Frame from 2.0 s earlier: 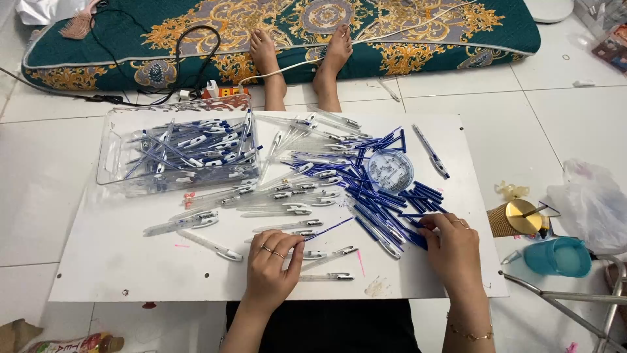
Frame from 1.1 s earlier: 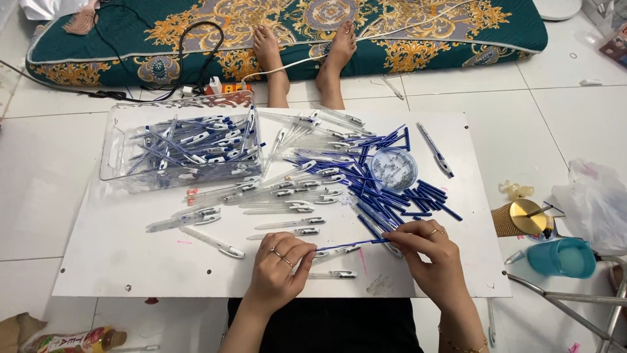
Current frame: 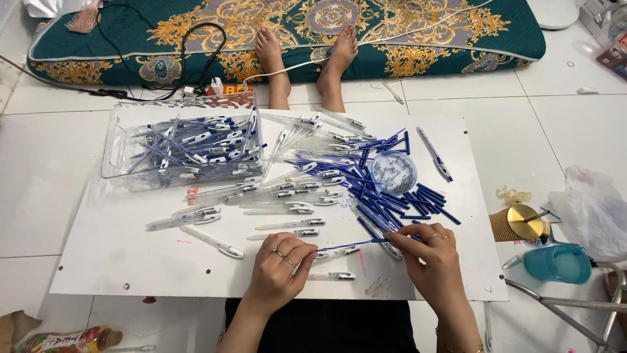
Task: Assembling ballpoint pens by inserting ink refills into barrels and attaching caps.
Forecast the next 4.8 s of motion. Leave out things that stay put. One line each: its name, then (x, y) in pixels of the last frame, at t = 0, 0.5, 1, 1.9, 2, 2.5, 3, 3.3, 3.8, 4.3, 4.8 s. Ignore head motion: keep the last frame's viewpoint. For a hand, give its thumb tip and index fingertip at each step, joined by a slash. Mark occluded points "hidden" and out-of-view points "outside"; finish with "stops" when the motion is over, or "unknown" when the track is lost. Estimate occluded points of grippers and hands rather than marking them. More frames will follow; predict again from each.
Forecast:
thin blue ink refill: (341, 246) (338, 248) (356, 236) (357, 243) (357, 244) (334, 265) hidden hidden hidden hidden hidden
short blue plastic pen tube: (385, 239) (375, 243) (387, 236) (392, 241) (391, 242) (355, 265) hidden hidden hidden hidden hidden
clear pen barrel with white clip: (307, 254) (307, 254) (307, 254) (293, 245) (294, 245) (326, 263) (244, 215) (158, 149) hidden hidden hidden
left hand: (313, 253)/(315, 249) (314, 252)/(317, 248) (293, 261)/(299, 250) (287, 252)/(290, 242) (289, 252)/(291, 242) (325, 266)/(332, 262) (267, 212)/(263, 202) (168, 147)/(163, 132) (245, 241)/(244, 229) (268, 185)/(278, 175) (303, 207)/(303, 185)
right hand: (397, 247)/(386, 238) (385, 248)/(376, 241) (396, 243)/(387, 233) (407, 248)/(394, 238) (401, 248)/(392, 238) (361, 272)/(356, 257) (410, 238)/(385, 223) (412, 236)/(407, 228) (431, 239)/(432, 232) (405, 247)/(408, 242) (399, 250)/(399, 237)

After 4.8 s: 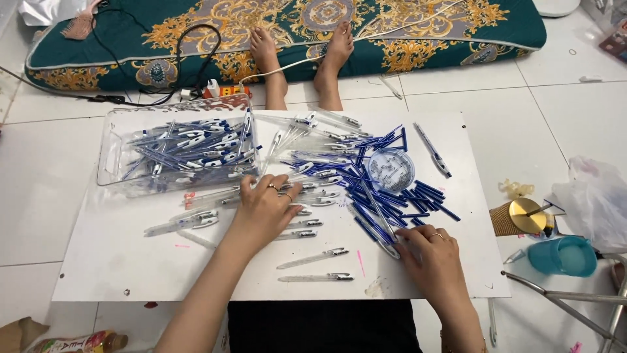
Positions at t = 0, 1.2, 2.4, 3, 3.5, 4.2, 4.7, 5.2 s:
thin blue ink refill: (381, 212) (379, 213) (467, 219) (454, 222) (451, 219) (439, 210) (399, 187) (370, 196)
short blue plastic pen tube: hidden hidden hidden hidden hidden hidden (386, 240) (343, 236)
left hand: (299, 208)/(298, 186) (331, 222)/(329, 188) (416, 182)/(424, 185) (408, 190)/(409, 194) (408, 190)/(411, 192) (419, 178)/(419, 182) (383, 252)/(382, 246) (348, 242)/(346, 241)
right hand: (398, 248)/(397, 235) (396, 240)/(398, 236) (490, 243)/(494, 239) (480, 243)/(482, 241) (473, 238)/(476, 236) (452, 226)/(453, 222) (410, 220)/(405, 212) (377, 229)/(370, 222)

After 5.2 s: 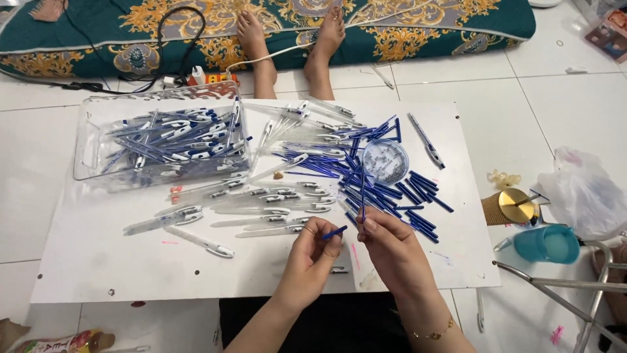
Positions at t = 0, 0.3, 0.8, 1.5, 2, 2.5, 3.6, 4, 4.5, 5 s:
thin blue ink refill: (362, 192) (358, 196) (372, 199) (369, 204) (362, 211) (361, 213) (340, 224) (314, 229) (312, 216) (340, 229)
short blue plastic pen tube: (334, 232) (321, 223) (296, 252) (300, 240) (341, 254) (344, 255) (331, 253) (315, 251) (307, 247) (328, 255)
clear pen barrel with white clip: hidden hidden hidden hidden hidden hidden hidden hidden (371, 227) (430, 193)
left hand: (340, 239)/(337, 237) (325, 235)/(321, 231) (303, 244)/(295, 236) (293, 247)/(295, 241) (343, 267)/(341, 257) (347, 269)/(343, 260) (338, 261)/(333, 253) (323, 259)/(316, 250) (313, 256)/(308, 251) (331, 266)/(326, 261)
right hand: (369, 226)/(362, 219) (367, 227)/(360, 220) (382, 228)/(372, 222) (367, 235)/(359, 232) (358, 241)/(350, 235) (357, 242)/(350, 238) (357, 249)/(351, 233) (376, 232)/(378, 223) (372, 233)/(383, 235) (432, 194)/(411, 194)

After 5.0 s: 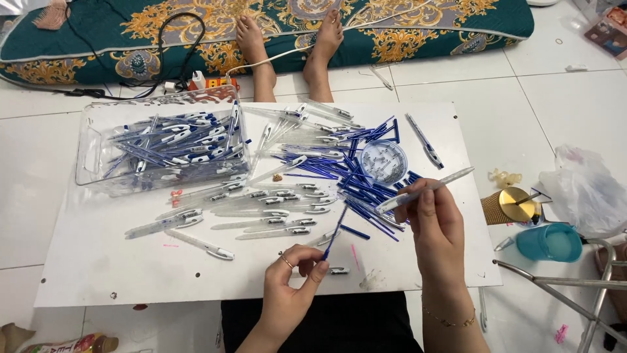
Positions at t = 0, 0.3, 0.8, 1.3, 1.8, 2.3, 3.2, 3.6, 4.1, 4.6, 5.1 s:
thin blue ink refill: (337, 228) (355, 238) (360, 240) (357, 242) (358, 241) (359, 240) (351, 232) (345, 234) hidden hidden hidden
short blue plastic pen tube: (325, 255) (335, 260) (337, 261) (336, 261) (336, 259) (337, 260) (330, 254) (323, 259) hidden hidden hidden
clear pen barrel with white clip: (425, 190) (433, 190) (435, 194) (423, 196) (423, 195) (432, 191) (366, 214) (347, 231) (281, 239) (156, 154) (164, 146)
left hand: (329, 266)/(324, 260) (334, 269)/(334, 265) (337, 269)/(337, 265) (336, 269)/(335, 264) (336, 269)/(335, 263) (336, 269)/(336, 264) (333, 264)/(331, 257) (331, 273)/(320, 252) (295, 256)/(295, 233) (141, 170)/(140, 163) (165, 184)/(153, 168)
right hand: (427, 192)/(407, 192) (433, 195)/(416, 190) (434, 197)/(416, 194) (419, 200)/(403, 198) (421, 198)/(404, 196) (429, 193)/(410, 193) (355, 227)/(350, 228) (336, 241)/(338, 243) (338, 235)/(325, 217) (378, 228)/(380, 223) (380, 230)/(382, 223)

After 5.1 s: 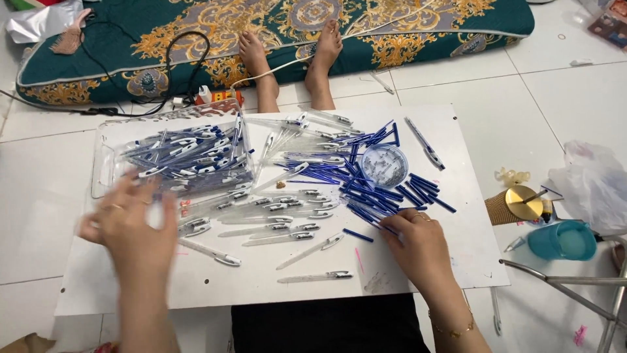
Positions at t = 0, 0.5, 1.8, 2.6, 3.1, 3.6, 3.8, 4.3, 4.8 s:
thin blue ink refill: hidden (375, 221) (369, 235) (375, 239) (408, 226) (408, 225) (410, 224) (414, 223) (415, 226)
left hand: (170, 196)/(158, 182) (267, 224)/(265, 212) (309, 189)/(303, 168) (329, 191)/(329, 168) (395, 176)/(400, 166) (379, 168)/(385, 166) (383, 159)/(388, 158) (373, 161)/(384, 161) (361, 153)/(367, 149)
right hand: (383, 233)/(384, 226) (397, 234)/(400, 231) (392, 244)/(393, 240) (398, 245)/(396, 237) (424, 245)/(423, 237) (421, 241)/(423, 236) (425, 241)/(428, 236) stops

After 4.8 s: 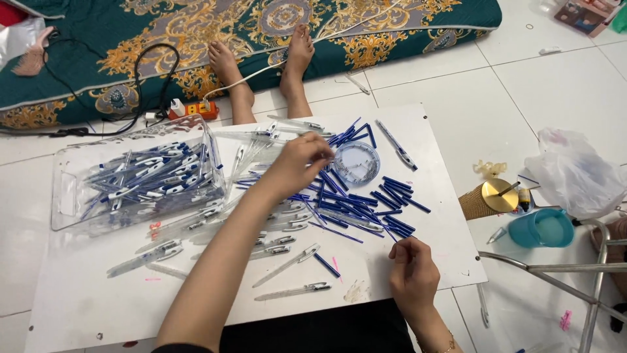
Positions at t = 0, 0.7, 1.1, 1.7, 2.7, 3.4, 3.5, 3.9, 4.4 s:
thin blue ink refill: (388, 231) (383, 228) (382, 229) (381, 228) (335, 258) (323, 266) (322, 266) (308, 275) (279, 255)
tiny metal pen spring: hidden (296, 175) (294, 173) hidden (286, 260) (283, 266) (284, 268) hidden hidden
left hand: (328, 162)/(333, 157) (292, 179)/(296, 175) (289, 180)/(294, 173) (288, 181)/(287, 176) (276, 268)/(278, 259) (273, 274)/(275, 265) (277, 276)/(278, 266) (290, 285)/(292, 278) (249, 281)/(254, 279)
right hand: (400, 247)/(402, 243) (395, 246)/(397, 242) (394, 247)/(396, 243) (392, 246)/(395, 242) (371, 263)/(359, 258) (362, 267)/(350, 264) (358, 267)/(348, 264) (348, 268)/(337, 272) (322, 270)/(320, 263)

